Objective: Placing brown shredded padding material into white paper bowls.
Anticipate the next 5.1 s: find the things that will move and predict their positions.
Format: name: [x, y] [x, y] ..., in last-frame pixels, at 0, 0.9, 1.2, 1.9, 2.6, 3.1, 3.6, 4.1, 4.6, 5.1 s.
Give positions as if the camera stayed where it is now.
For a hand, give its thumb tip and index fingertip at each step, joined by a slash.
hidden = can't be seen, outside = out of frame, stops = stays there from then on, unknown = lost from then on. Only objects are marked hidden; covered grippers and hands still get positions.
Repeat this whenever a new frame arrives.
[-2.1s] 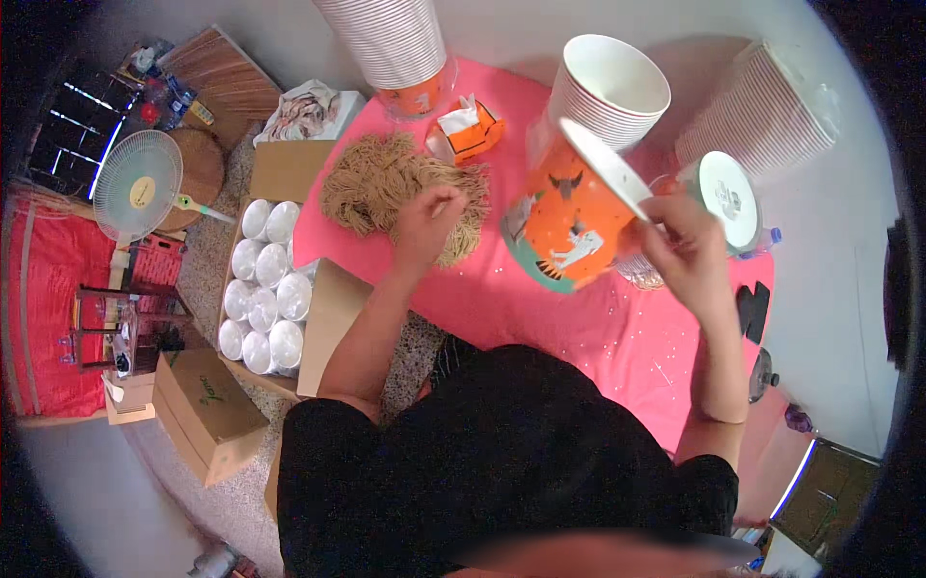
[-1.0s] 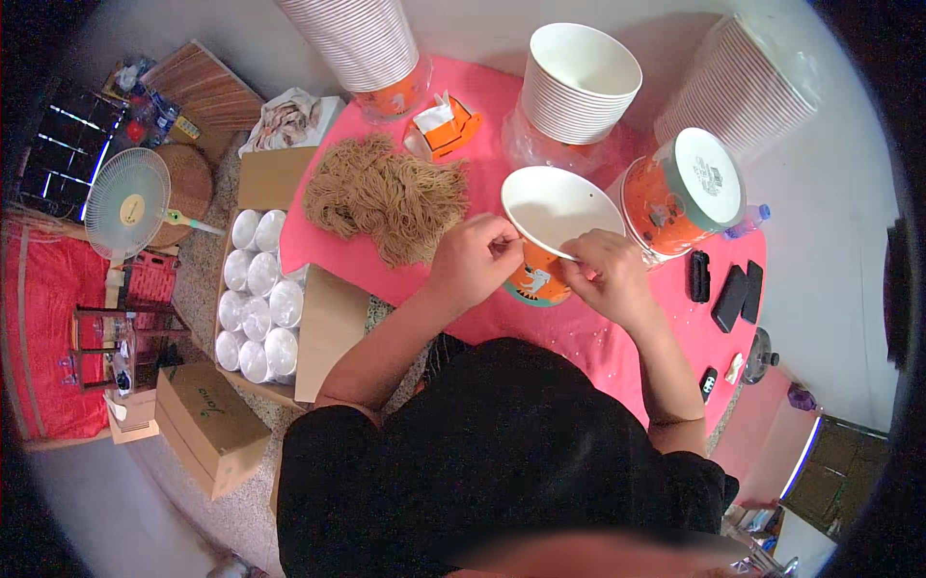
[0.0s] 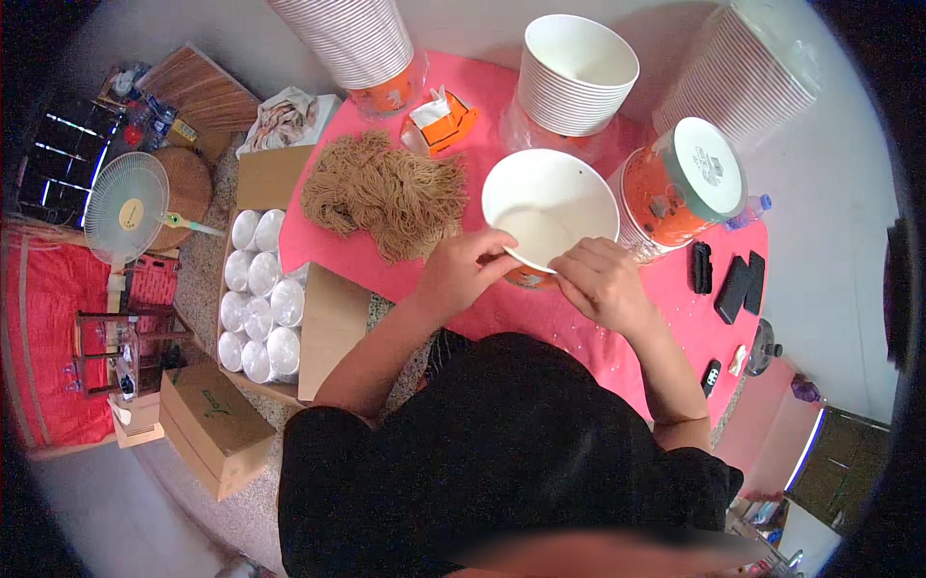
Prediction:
orange printed paper bucket: [550, 217] [573, 241] [568, 240] [546, 238] stops
piece of brown twine: hidden [515, 280] [524, 276] [596, 265] [548, 273] [532, 266] [537, 249] [531, 252] [517, 256] [514, 258]
left hand: [513, 261]/[509, 240] [507, 297]/[514, 276] [503, 295]/[511, 273] [496, 271]/[506, 249] [496, 273]/[505, 268] [508, 245]/[510, 243] [518, 255]/[516, 254] [512, 254]/[512, 254] [507, 260]/[511, 258] [513, 265]/[510, 263]
right hand: [562, 279]/[562, 266] [529, 289]/[527, 282] [543, 283]/[543, 278] [705, 262]/[697, 261] [594, 280]/[595, 263] [556, 272]/[561, 267] [559, 245]/[562, 237] [551, 257]/[555, 253] [529, 257]/[530, 252] [522, 263]/[523, 259]

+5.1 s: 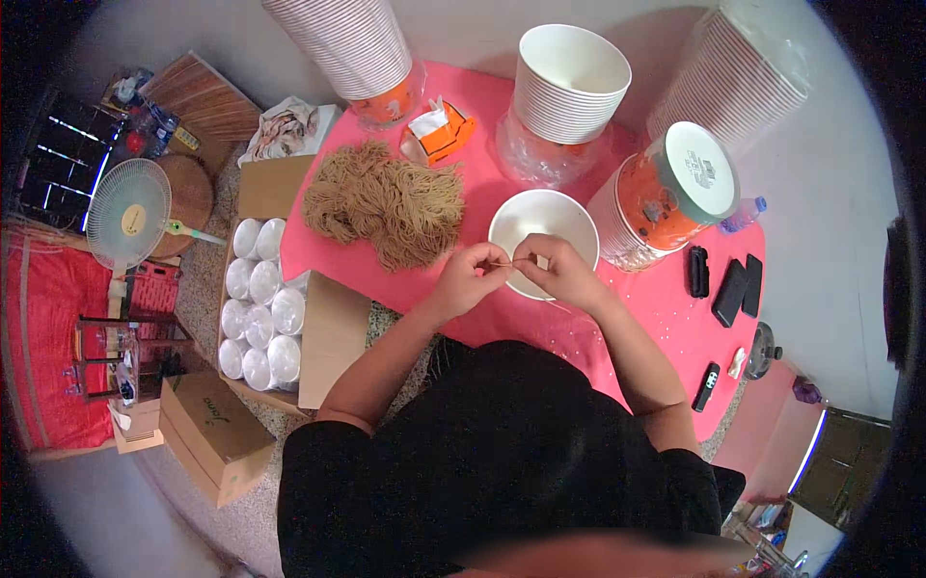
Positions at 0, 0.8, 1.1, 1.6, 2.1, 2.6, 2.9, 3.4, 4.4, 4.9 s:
piece of brown twine: [511, 264] [508, 263] [508, 264] [513, 259] [512, 265] [517, 269] [521, 266] [525, 271] [571, 233] [551, 195]
left hand: [509, 272]/[506, 270] [498, 261]/[502, 262] [499, 258]/[504, 261] [505, 260]/[506, 257] [504, 267]/[503, 266] [509, 264]/[510, 264] [512, 265]/[513, 265] [522, 278]/[522, 271] [510, 299]/[515, 281] [483, 215]/[487, 204]
right hand: [518, 269]/[519, 266] [511, 267]/[514, 264] [516, 266]/[514, 263] [521, 261]/[521, 263] [523, 267]/[523, 265] [529, 267]/[533, 267] [532, 257]/[533, 257] [538, 275]/[534, 265] [624, 192]/[624, 187] [606, 187]/[598, 183]

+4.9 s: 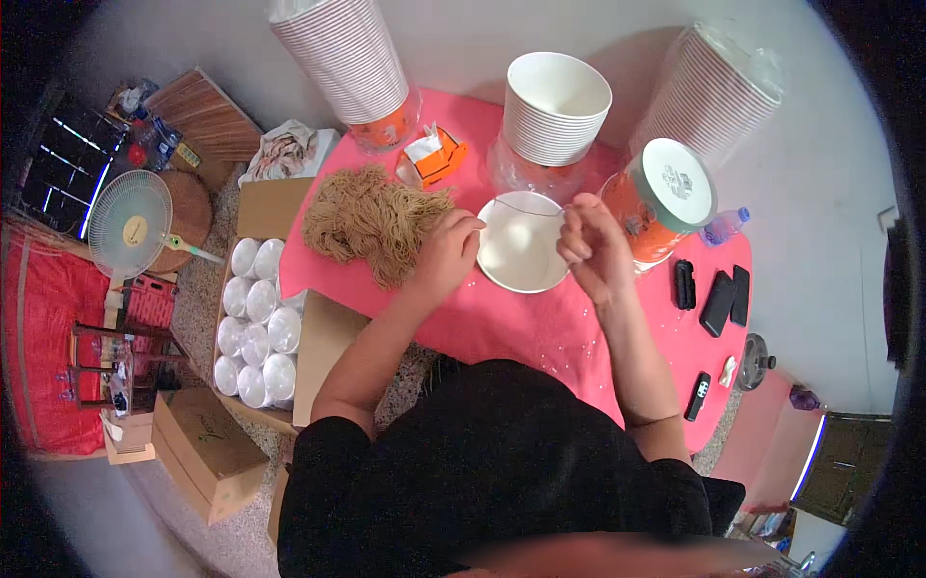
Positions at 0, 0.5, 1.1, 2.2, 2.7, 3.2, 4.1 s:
orange printed paper bucket: [524, 241] [513, 241] [505, 234] [538, 243] [559, 233] [559, 235] [542, 250]
piece of brown twine: [538, 212] [536, 213] [505, 225] [539, 220] [560, 230] [562, 233] [539, 265]
left hand: [476, 233]/[479, 223] [503, 291]/[513, 306] [478, 277]/[480, 279] [508, 298]/[512, 287] [497, 294]/[508, 278] [501, 292]/[511, 277] [500, 297]/[501, 290]
right hand: [590, 203]/[582, 199] [590, 200]/[583, 202] [528, 266]/[529, 243] [579, 251]/[581, 248] [554, 290]/[559, 284] [550, 296]/[547, 288] [515, 299]/[513, 292]

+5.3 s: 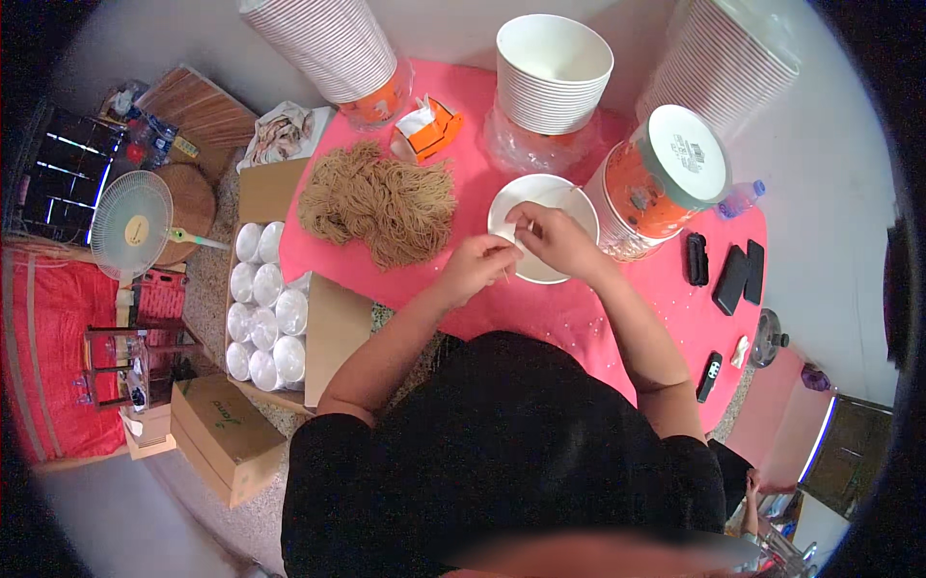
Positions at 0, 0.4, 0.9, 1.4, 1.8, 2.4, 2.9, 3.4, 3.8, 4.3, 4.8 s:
piece of brown twine: [519, 238] [518, 244] [524, 254] [518, 251] [517, 256] [519, 253] [521, 253] stops
right hand: [520, 234]/[513, 220] [524, 254]/[527, 249] [548, 256]/[550, 251] [529, 250]/[530, 246] [523, 256]/[525, 255] [524, 258]/[529, 262] [527, 256]/[528, 254] [526, 253]/[524, 252] [527, 255]/[525, 254] [532, 261]/[535, 259] [531, 265]/[534, 260]

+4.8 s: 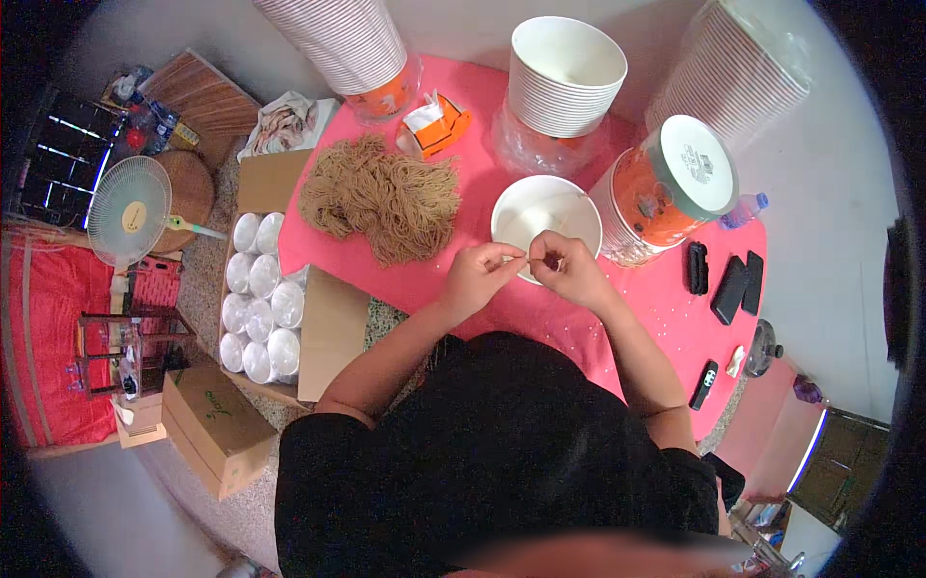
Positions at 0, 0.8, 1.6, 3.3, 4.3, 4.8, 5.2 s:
orange printed paper bucket: [546, 225] [546, 225] [546, 225] [533, 226] [732, 162] [725, 150] [675, 179]
piece of brown twine: [528, 260] [531, 256] [530, 256] [556, 285] hidden hidden hidden
left hand: [518, 263]/[520, 258] [517, 260]/[520, 256] [521, 262]/[517, 258] [494, 266]/[486, 251] [509, 254]/[517, 247] [508, 267]/[515, 260] [515, 269]/[521, 261]
right hand: [536, 266]/[539, 262] [542, 262]/[547, 260] [546, 263]/[545, 256] [612, 323]/[619, 305] [815, 165]/[799, 166] [796, 137]/[787, 152] [735, 178]/[732, 185]

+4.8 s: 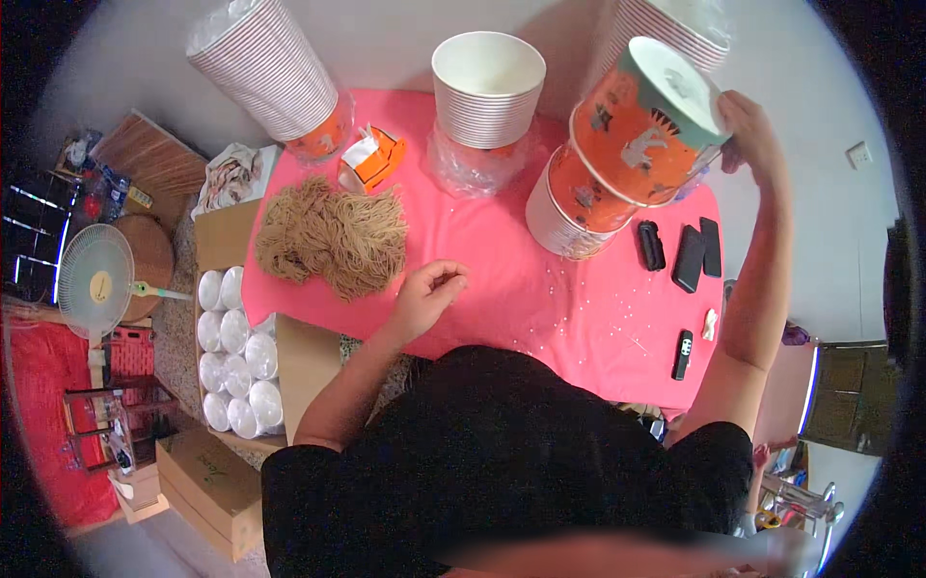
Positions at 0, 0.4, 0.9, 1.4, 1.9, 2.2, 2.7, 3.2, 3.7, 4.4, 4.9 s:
orange printed paper bucket: [647, 124] [606, 164] [578, 171] stops
orange printed paper bucket: [488, 66] [488, 66] [484, 66] [486, 72] [433, 149] [490, 246] [499, 256] [500, 255] [488, 257] [485, 260] [480, 266]
piece of brown twine: hidden hidden hidden hidden hidden hidden hidden [416, 244] [460, 268] [452, 257] hidden
left hand: [461, 282]/[467, 274] [468, 283]/[473, 274] [492, 153]/[448, 109] [508, 110]/[432, 78] [380, 187]/[377, 179] [376, 238]/[373, 236] [402, 255]/[398, 252] [415, 250]/[410, 247] [457, 273]/[452, 270] [447, 263]/[441, 259] [447, 280]/[443, 267]
right hand: [719, 94]/[714, 111] [667, 149]/[667, 156] [513, 96]/[506, 81] [497, 108]/[498, 99] [557, 170]/[543, 152] [547, 267]/[539, 258] [558, 276]/[549, 265] [517, 306]/[509, 296] [498, 272]/[492, 258] [497, 277]/[491, 265] [494, 295]/[483, 283]

